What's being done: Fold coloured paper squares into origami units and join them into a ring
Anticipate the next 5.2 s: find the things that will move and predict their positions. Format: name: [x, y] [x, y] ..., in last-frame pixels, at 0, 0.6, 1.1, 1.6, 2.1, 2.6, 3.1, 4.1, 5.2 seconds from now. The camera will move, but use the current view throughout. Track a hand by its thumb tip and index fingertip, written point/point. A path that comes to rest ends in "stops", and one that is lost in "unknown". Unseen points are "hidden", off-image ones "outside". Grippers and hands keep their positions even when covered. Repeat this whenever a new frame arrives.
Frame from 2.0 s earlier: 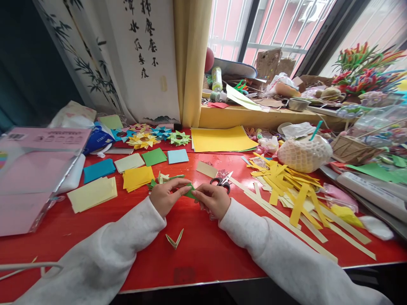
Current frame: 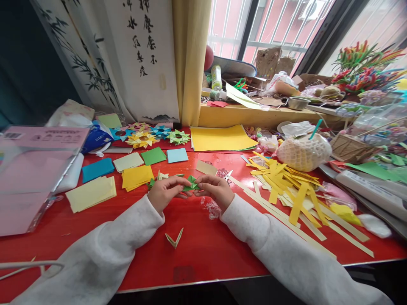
green origami paper: [191, 184] [190, 187] [190, 190] [191, 190] [190, 188] [188, 191] [191, 192] [186, 193] [193, 189]
left hand: [186, 186]/[190, 185] [191, 184]/[191, 191] [193, 190]/[190, 197] [193, 193]/[185, 199] [196, 195]/[190, 189] [193, 189]/[187, 193] [194, 193]/[198, 181] [189, 184]/[189, 182] [187, 187]/[190, 181]
right hand: [198, 184]/[198, 183] [196, 187]/[197, 185] [196, 188]/[197, 186] [197, 184]/[199, 186] [193, 189]/[194, 192] [190, 195]/[187, 199] [194, 193]/[188, 197] [190, 193]/[185, 191] [196, 187]/[196, 187]

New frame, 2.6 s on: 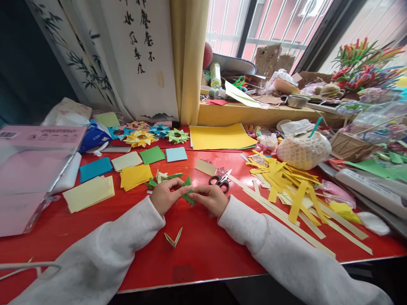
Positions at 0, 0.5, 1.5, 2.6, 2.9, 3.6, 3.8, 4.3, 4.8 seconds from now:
green origami paper: [187, 191] [190, 191] [185, 192] [192, 188] [192, 187] [192, 184] [192, 185] [192, 188] [188, 197]
left hand: [192, 188]/[186, 192] [193, 193]/[197, 180] [187, 183]/[188, 181] [186, 186]/[189, 180] [181, 187]/[190, 183] [184, 182]/[186, 180] [187, 183]/[187, 183] [190, 188]/[190, 186] [189, 193]/[189, 198]
right hand: [189, 194]/[186, 198] [193, 192]/[187, 197] [189, 192]/[184, 190] [195, 186]/[195, 186] [196, 180]/[190, 187] [193, 190]/[188, 185] [193, 191]/[187, 182] [191, 192]/[192, 201] [192, 199]/[190, 205]

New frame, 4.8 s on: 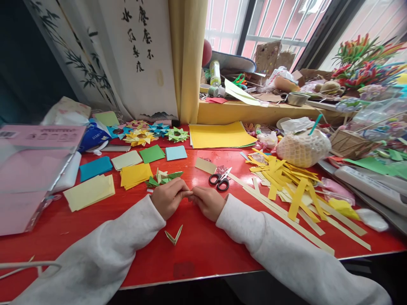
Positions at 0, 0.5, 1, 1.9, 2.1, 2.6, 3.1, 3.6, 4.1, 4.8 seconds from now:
green origami paper: [188, 194] [188, 193] [187, 187] [185, 177] stops
pale yellow origami paper: [205, 165] [205, 165] [204, 166] [190, 172] [182, 181] [190, 189] [191, 193] [194, 199] [194, 201] [195, 201]
left hand: [189, 191]/[189, 196] [190, 188]/[188, 194] [175, 182]/[189, 177] [177, 174]/[178, 163] [175, 175]/[180, 171] [184, 181]/[181, 167] [184, 181]/[181, 179] [184, 190]/[190, 187] [186, 193]/[191, 190] [189, 195]/[194, 191]
right hand: [192, 196]/[190, 202] [193, 194]/[194, 201] [212, 164]/[211, 162] [203, 179]/[196, 179] [189, 200]/[185, 184] [197, 182]/[191, 182] [198, 178]/[190, 181] [197, 181]/[190, 183] [195, 182]/[193, 188] [195, 183]/[194, 187]

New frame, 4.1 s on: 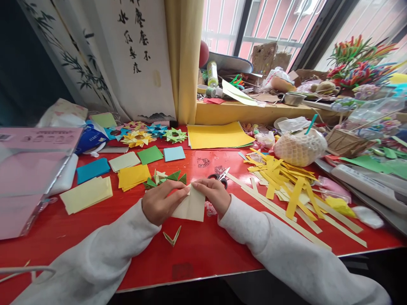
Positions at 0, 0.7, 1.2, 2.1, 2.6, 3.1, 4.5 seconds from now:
left hand: [184, 195]/[189, 191] [188, 196]/[192, 192] [189, 193]/[191, 192] [187, 187]/[182, 191] [187, 187]/[186, 187] [183, 183]/[183, 183] [186, 186]/[184, 187]
right hand: [193, 183]/[191, 190] [193, 184]/[192, 188] [193, 185]/[192, 188] [188, 196]/[190, 180] [190, 191]/[187, 185] [197, 186]/[187, 178] [191, 189]/[185, 185]

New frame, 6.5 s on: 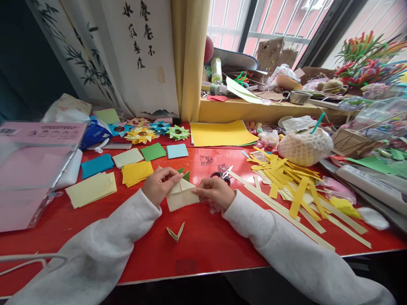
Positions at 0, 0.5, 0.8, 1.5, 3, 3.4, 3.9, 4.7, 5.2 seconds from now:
pale yellow origami paper: [182, 195] [192, 171] [198, 181] [196, 183] [193, 194] [193, 196] [194, 196] [194, 201] [188, 173]
left hand: [183, 175]/[180, 180] [181, 170]/[177, 174] [188, 178]/[183, 181] [193, 184]/[189, 184] [190, 182]/[190, 187] [190, 184]/[190, 189] [190, 185]/[190, 189] [191, 187]/[189, 193] [178, 172]/[177, 176]
right hand: [193, 190]/[200, 194] [198, 180]/[190, 176] [193, 187]/[192, 189] [195, 183]/[192, 186] [196, 184]/[189, 177] [195, 185]/[187, 183] [196, 186]/[188, 183] [192, 190]/[191, 193] [204, 170]/[202, 179]

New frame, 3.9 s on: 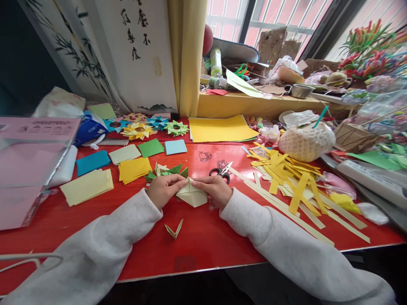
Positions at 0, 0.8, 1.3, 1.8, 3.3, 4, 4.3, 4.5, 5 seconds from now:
pale yellow origami paper: [192, 193] [192, 197] [186, 170] [191, 183] [193, 189] [186, 198] [186, 199] [191, 187] [191, 183]
left hand: [188, 181]/[188, 186] [189, 184]/[188, 190] [175, 168]/[174, 173] [189, 180]/[186, 179] [186, 175]/[190, 175] [185, 176]/[184, 186] [189, 181]/[185, 187] [190, 182]/[185, 175] [192, 185]/[190, 178]
right hand: [194, 182]/[187, 180] [191, 187]/[189, 190] [202, 166]/[200, 175] [190, 190]/[190, 195] [197, 179]/[196, 176] [190, 189]/[191, 190] [190, 188]/[190, 193] [195, 179]/[195, 187] [201, 174]/[200, 175]

